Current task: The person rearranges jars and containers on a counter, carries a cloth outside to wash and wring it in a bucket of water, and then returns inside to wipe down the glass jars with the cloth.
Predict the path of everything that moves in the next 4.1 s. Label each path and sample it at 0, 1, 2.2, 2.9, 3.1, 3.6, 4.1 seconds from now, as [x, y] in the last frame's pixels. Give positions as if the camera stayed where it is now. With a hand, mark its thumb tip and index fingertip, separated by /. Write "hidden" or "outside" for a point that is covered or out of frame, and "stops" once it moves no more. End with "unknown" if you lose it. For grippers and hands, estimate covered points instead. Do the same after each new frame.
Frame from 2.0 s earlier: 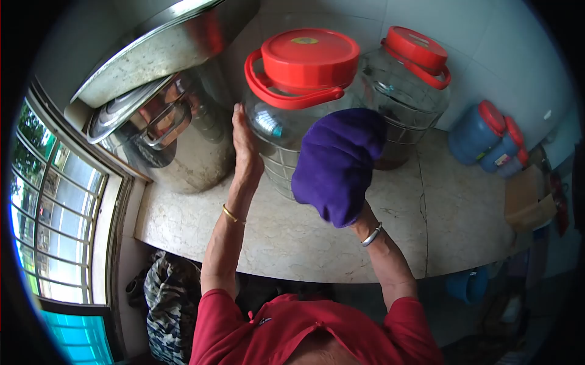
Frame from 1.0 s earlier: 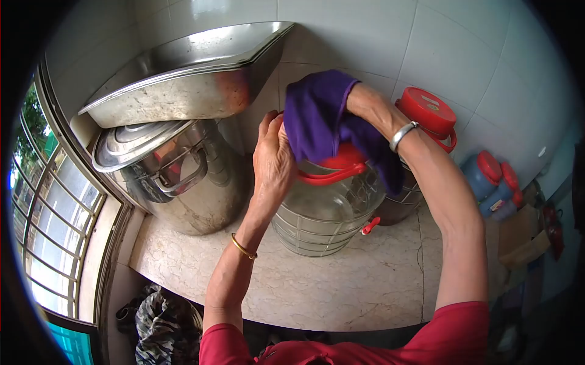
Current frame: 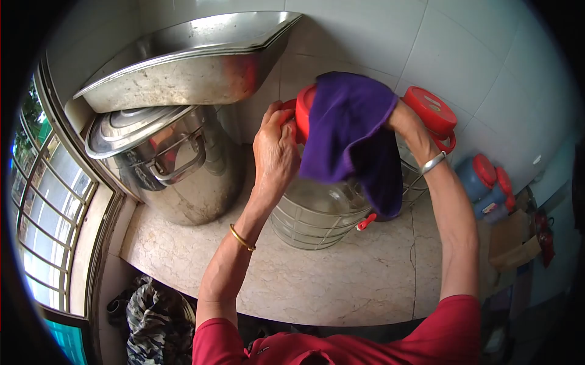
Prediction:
purple cloth: [352, 132] [383, 176] [348, 135] [359, 200] [300, 253] [327, 269] [267, 279]
clear glass jar with red lid: [322, 173] [324, 176] [317, 182] [324, 182] [331, 181] [321, 204] [299, 199]
left hand: [286, 122]/[291, 109] [285, 128]/[291, 107] [270, 124]/[259, 101] [276, 128]/[269, 102] [276, 126]/[264, 101] [267, 264]/[263, 245] [260, 265]/[271, 256]
right hand: [368, 112]/[362, 93] [376, 148]/[380, 127] [328, 89]/[322, 76] [365, 195]/[368, 179] [289, 251]/[287, 243] [331, 264]/[329, 246] [289, 157]/[279, 148]

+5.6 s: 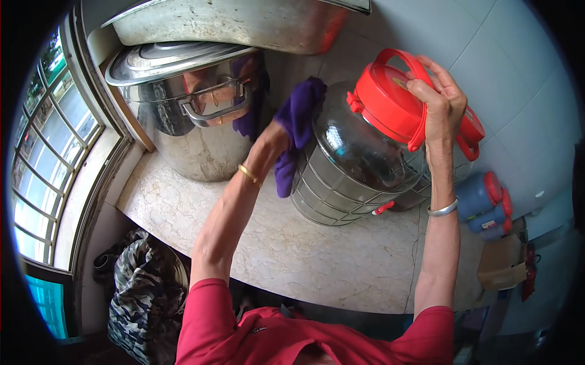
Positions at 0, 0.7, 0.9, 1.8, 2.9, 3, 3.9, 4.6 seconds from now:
purple cloth: [298, 123] [314, 184] [313, 171] [294, 170] [275, 131] [269, 142] [273, 186] [279, 206]
clear glass jar with red lid: [364, 151] [373, 144] [372, 146] [368, 151] [353, 163] [353, 166] [363, 149] [363, 149]
left hand: [321, 101]/[323, 102] [350, 145]/[346, 121] [346, 116]/[344, 100] [342, 81]/[339, 77] [323, 148]/[324, 133] [326, 157]/[327, 137] [313, 115]/[304, 108] [285, 143]/[288, 137]
right hand: [417, 81]/[418, 61] [417, 83]/[414, 72] [419, 84]/[416, 71] [415, 85]/[413, 71] [420, 98]/[416, 73] [419, 96]/[414, 71] [322, 235]/[329, 206] [331, 211]/[341, 199]

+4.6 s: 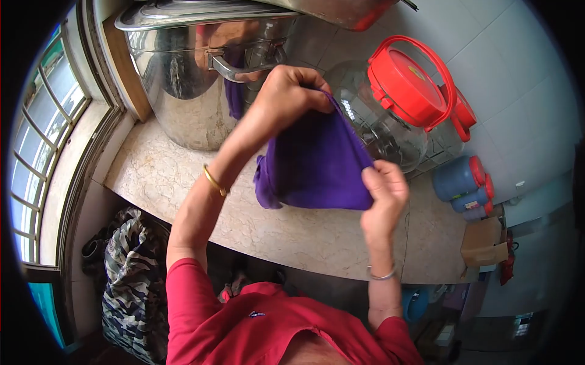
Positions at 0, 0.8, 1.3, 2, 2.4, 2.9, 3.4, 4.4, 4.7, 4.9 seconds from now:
purple cloth: [315, 164] [339, 153] [325, 176] [310, 160] [300, 163] [302, 165] [296, 189] [270, 195] [292, 169] [302, 177]
clear glass jar with red lid: [377, 119] [377, 119] [377, 119] [377, 119] [370, 124] [372, 123] [360, 130] [356, 151] [378, 158] [381, 167]
left hand: [329, 103]/[330, 98] [350, 56]/[344, 51] [327, 88]/[322, 82] [350, 111]/[336, 81] [337, 86]/[334, 68] [339, 80]/[347, 78] [291, 133]/[293, 127] [289, 131]/[292, 118] [328, 102]/[339, 85] [333, 125]/[341, 104]
right hand: [364, 170]/[372, 160] [397, 120]/[412, 123] [375, 166]/[387, 168] [457, 108]/[484, 103] [432, 76]/[434, 77] [430, 75]/[431, 76] [428, 77]/[430, 77] [454, 104]/[449, 105] [474, 129]/[463, 121] [468, 131]/[459, 122]

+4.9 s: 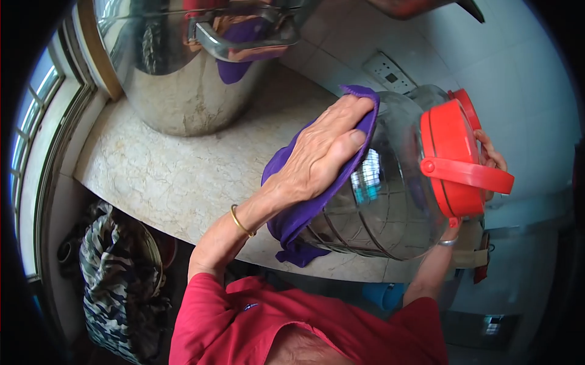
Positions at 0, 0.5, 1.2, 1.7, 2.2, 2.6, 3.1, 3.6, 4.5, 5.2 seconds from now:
purple cloth: [306, 196] [332, 216] [273, 199] [253, 215] [267, 203] [273, 214] [280, 218] [299, 195] [420, 122] [437, 212]
clear glass jar with red lid: [388, 178] [400, 190] [372, 203] [365, 200] [378, 149] [369, 138] [367, 119] [423, 138] [448, 136] [459, 158]
left hand: [356, 137]/[363, 105] [387, 177]/[412, 146] [312, 167]/[323, 157] [274, 209]/[271, 192] [278, 144]/[281, 143] [302, 196]/[285, 181] [296, 252]/[302, 229] [294, 188]/[289, 158] [429, 149]/[460, 128] [450, 229]/[465, 195]
right hand: [488, 158]/[481, 147] [482, 156]/[478, 144] [463, 170]/[470, 158] [449, 168]/[471, 164] [470, 125]/[472, 114] [472, 105]/[470, 93] [457, 79]/[461, 77] [462, 93]/[449, 66] [416, 138]/[438, 113] [408, 230]/[414, 188]

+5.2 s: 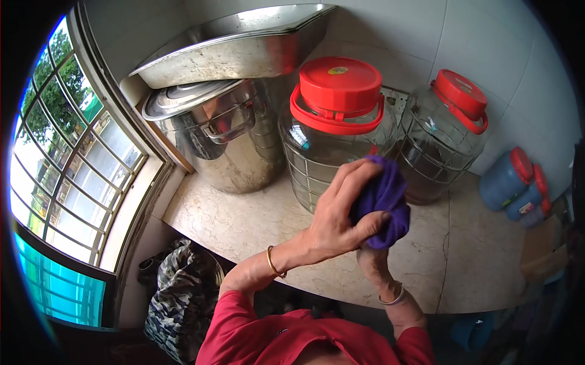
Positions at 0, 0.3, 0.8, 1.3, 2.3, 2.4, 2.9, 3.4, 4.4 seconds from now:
purple cloth: [382, 201] [404, 143] [423, 95] [387, 91] [390, 162] [382, 173] [368, 180] [372, 172] [365, 199]
clear glass jar with red lid: [336, 137] [336, 137] [334, 135] [358, 138] [361, 134] [366, 131] [364, 125] [346, 123] [348, 125]
left hand: [382, 211]/[379, 169] [303, 123]/[296, 103] [327, 106]/[282, 76] [333, 105]/[300, 80] [339, 92]/[312, 74] [353, 91]/[320, 74] [345, 84]/[318, 66] [364, 102]/[326, 81] [354, 97]/[317, 69]
right hand: [359, 226]/[378, 189] [399, 148]/[421, 122] [425, 84]/[423, 80] [379, 90]/[378, 90] [357, 173]/[394, 154] [356, 174]/[386, 159] [337, 181]/[373, 171] [346, 181]/[375, 161] [360, 207]/[360, 196]

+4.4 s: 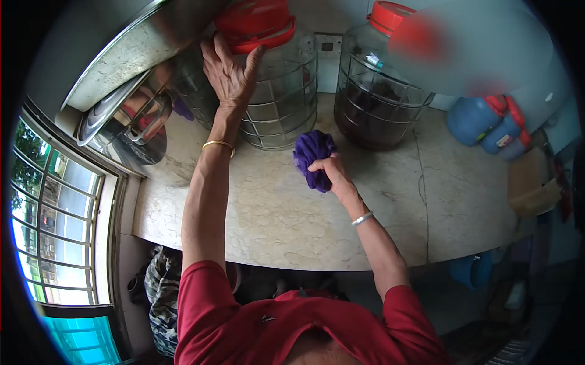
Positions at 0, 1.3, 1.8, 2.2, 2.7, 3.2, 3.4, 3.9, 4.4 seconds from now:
purple cloth: [314, 157] [252, 97] [247, 151] [235, 152] [235, 204] [292, 204] [305, 154] [350, 125] [335, 107]
left hand: [267, 48]/[220, 32] [236, 242]/[223, 231] [234, 241]/[225, 234] [234, 243]/[225, 237] [235, 241]/[227, 234] [274, 200]/[292, 187] [302, 159]/[316, 145] [345, 119]/[360, 110] [334, 115]/[336, 107]
right hand: [311, 167]/[309, 155] [255, 121]/[236, 117] [240, 160]/[241, 158] [231, 157]/[226, 156] [239, 205]/[225, 206] [337, 85]/[334, 68] [398, 17]/outside [406, 47]/[411, 37] [415, 41]/[424, 46]

